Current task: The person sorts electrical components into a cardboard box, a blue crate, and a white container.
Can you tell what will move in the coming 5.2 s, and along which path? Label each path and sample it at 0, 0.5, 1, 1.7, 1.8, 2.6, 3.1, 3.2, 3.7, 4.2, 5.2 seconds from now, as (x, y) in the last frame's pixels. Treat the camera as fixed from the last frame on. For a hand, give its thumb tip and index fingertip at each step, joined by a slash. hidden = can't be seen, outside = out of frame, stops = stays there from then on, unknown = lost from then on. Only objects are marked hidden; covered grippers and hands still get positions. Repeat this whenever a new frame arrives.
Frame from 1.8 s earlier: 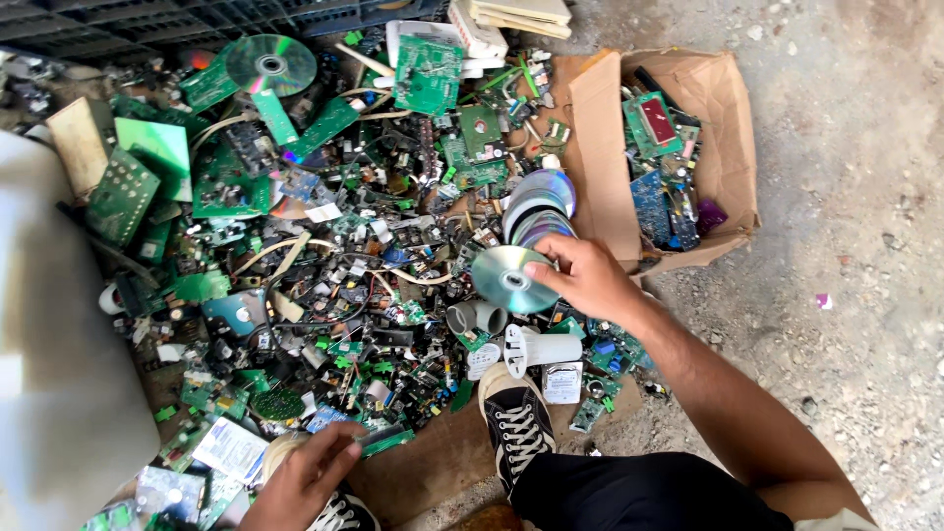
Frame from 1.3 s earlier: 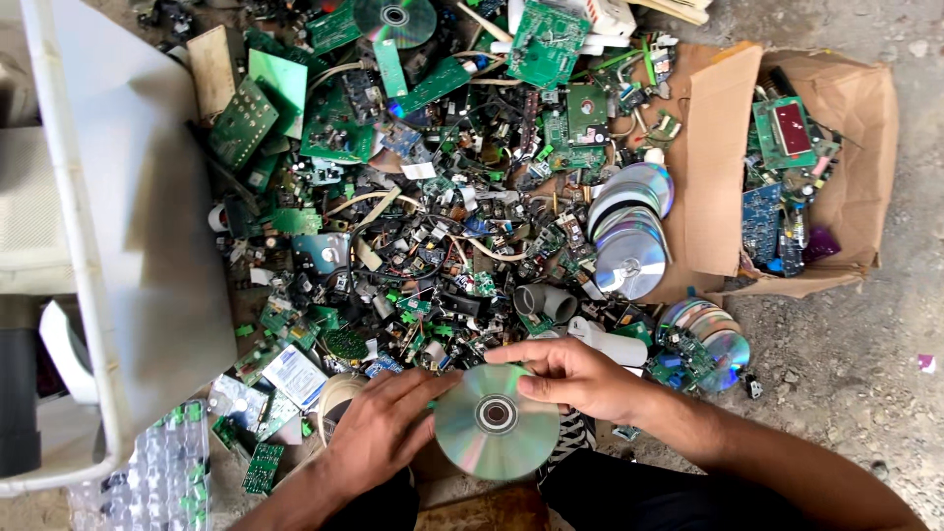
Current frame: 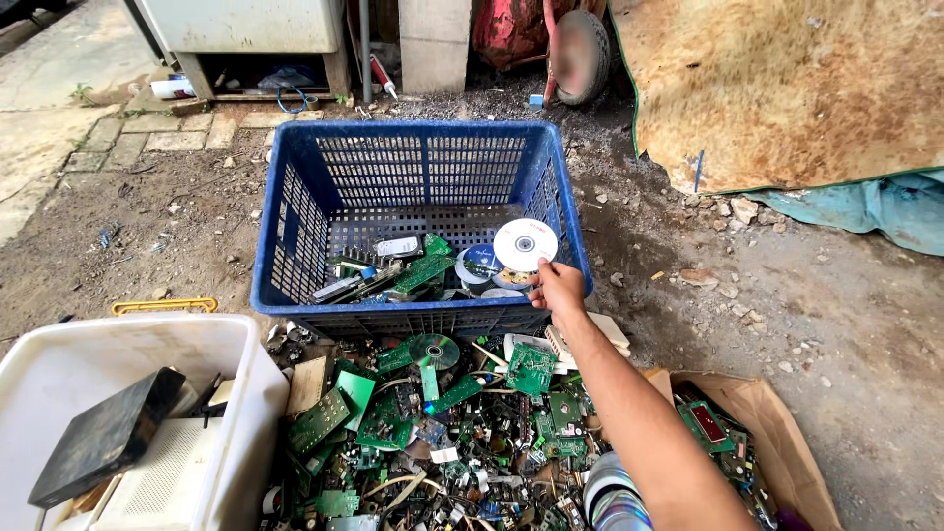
white-label CD: (525, 245) (489, 284) stops
light blue label CD: (624, 524) (624, 524) (624, 524) outside outside outside (465, 500) (468, 480) (508, 282) (496, 296) (496, 296)
right hand: (542, 260)/(538, 269) (568, 333)/(564, 329) outside outside/(636, 525) outside/(644, 527) outside/(494, 529) outside (514, 503)/(515, 527) (539, 284)/(533, 301) (556, 297)/(559, 284) outside

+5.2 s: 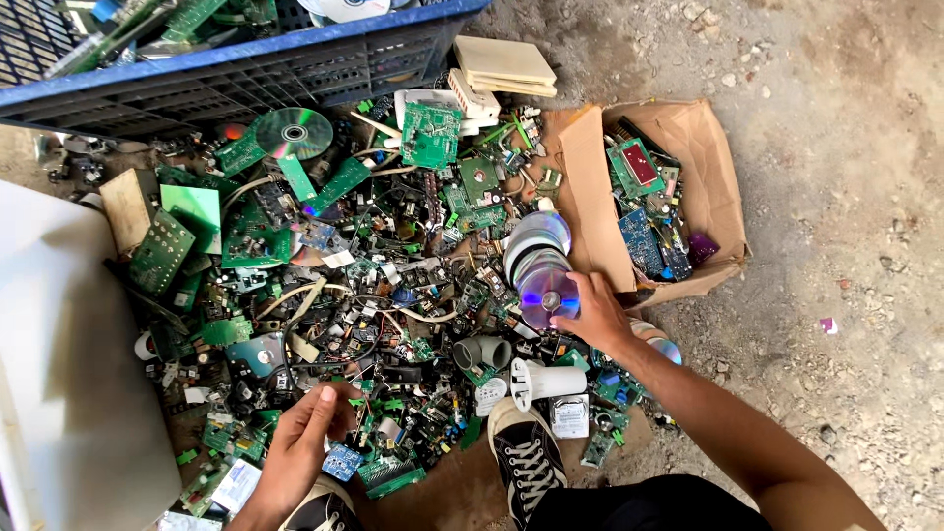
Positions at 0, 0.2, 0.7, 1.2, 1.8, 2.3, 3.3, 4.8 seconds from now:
pink picture-label disc: (550, 299) (549, 300) (542, 290) (426, 386) (421, 359) outside outside outside
left hand: (329, 390)/(364, 402) (334, 389)/(367, 399) (336, 390)/(370, 401) (386, 416)/(393, 390) (380, 412)/(392, 424) (369, 390)/(386, 391) (349, 405)/(371, 405) (292, 408)/(305, 393)
right hand: (552, 323)/(569, 276) (550, 319)/(569, 280) (549, 277)/(538, 272) (475, 380)/(467, 377) (455, 352)/(468, 365) (434, 28)/(425, 38) (442, 67)/outside (330, 343)/(328, 365)

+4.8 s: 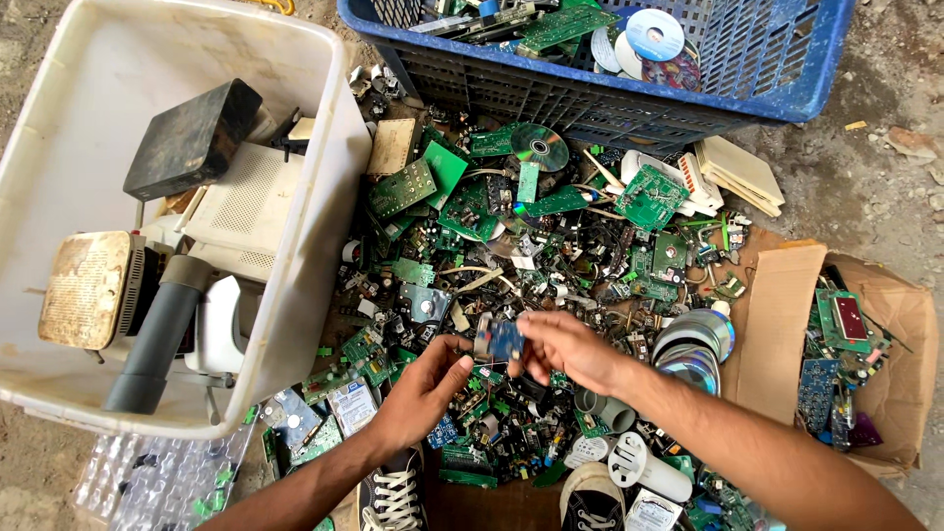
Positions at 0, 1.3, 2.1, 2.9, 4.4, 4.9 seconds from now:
small blue circuit board: (500, 341) (894, 398) (858, 395) stops
laptop drive with white label: (426, 305) (426, 305) (426, 305) (426, 305) (412, 292) (448, 324)
left hand: (469, 364)/(475, 357) (457, 383)/(461, 395) (466, 382)/(467, 395) (453, 383)/(456, 394) (431, 375)/(433, 363) (432, 345)/(419, 370)
right hand: (521, 329)/(505, 345) (920, 428)/(910, 421) (531, 293)/(535, 291) (536, 314)/(542, 314) (441, 300)/(444, 300) (496, 314)/(499, 349)

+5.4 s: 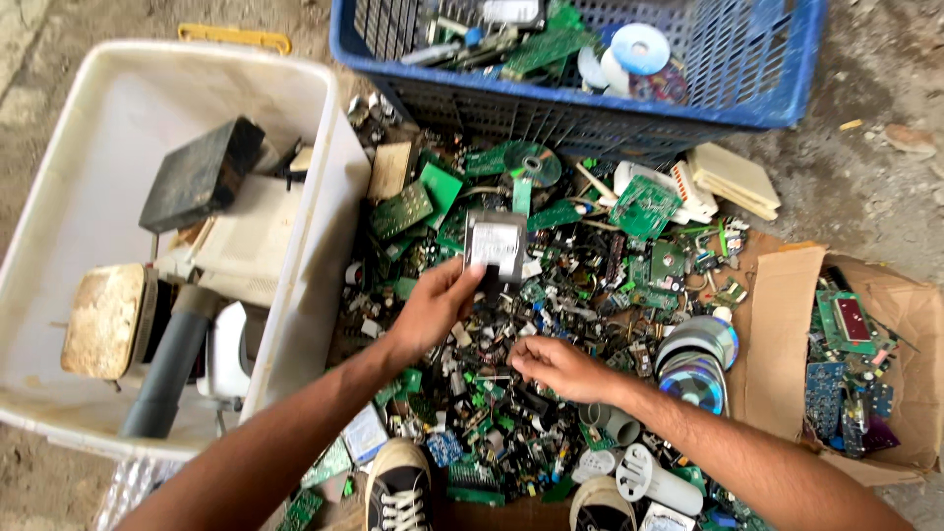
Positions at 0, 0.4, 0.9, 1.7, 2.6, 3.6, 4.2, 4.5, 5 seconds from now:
laptop drive with white label: (496, 245) (509, 28) (503, 33) hidden hidden hidden hidden hidden hidden
large green circuit board: hidden hidden hidden hidden (470, 246) (521, 359) (522, 366) (528, 327) (521, 126)
shiny silver CD: hidden hidden hidden hidden (465, 266) (451, 354) (450, 362) stops
left hand: (478, 266)/(470, 300) (493, 47)/(495, 51) (469, 221)/(475, 242) (448, 425)/(450, 437) (445, 417)/(448, 429) (468, 382)/(460, 376) (483, 392)/(477, 424) (485, 365)/(491, 392) (490, 166)/(507, 204)
right hand: (516, 363)/(514, 371) (549, 381)/(540, 390) (558, 387)/(551, 391) (499, 299)/(500, 287) (483, 254)/(490, 268) (565, 349)/(562, 365) (596, 344)/(588, 374) (603, 356)/(593, 382) (600, 356)/(590, 380)

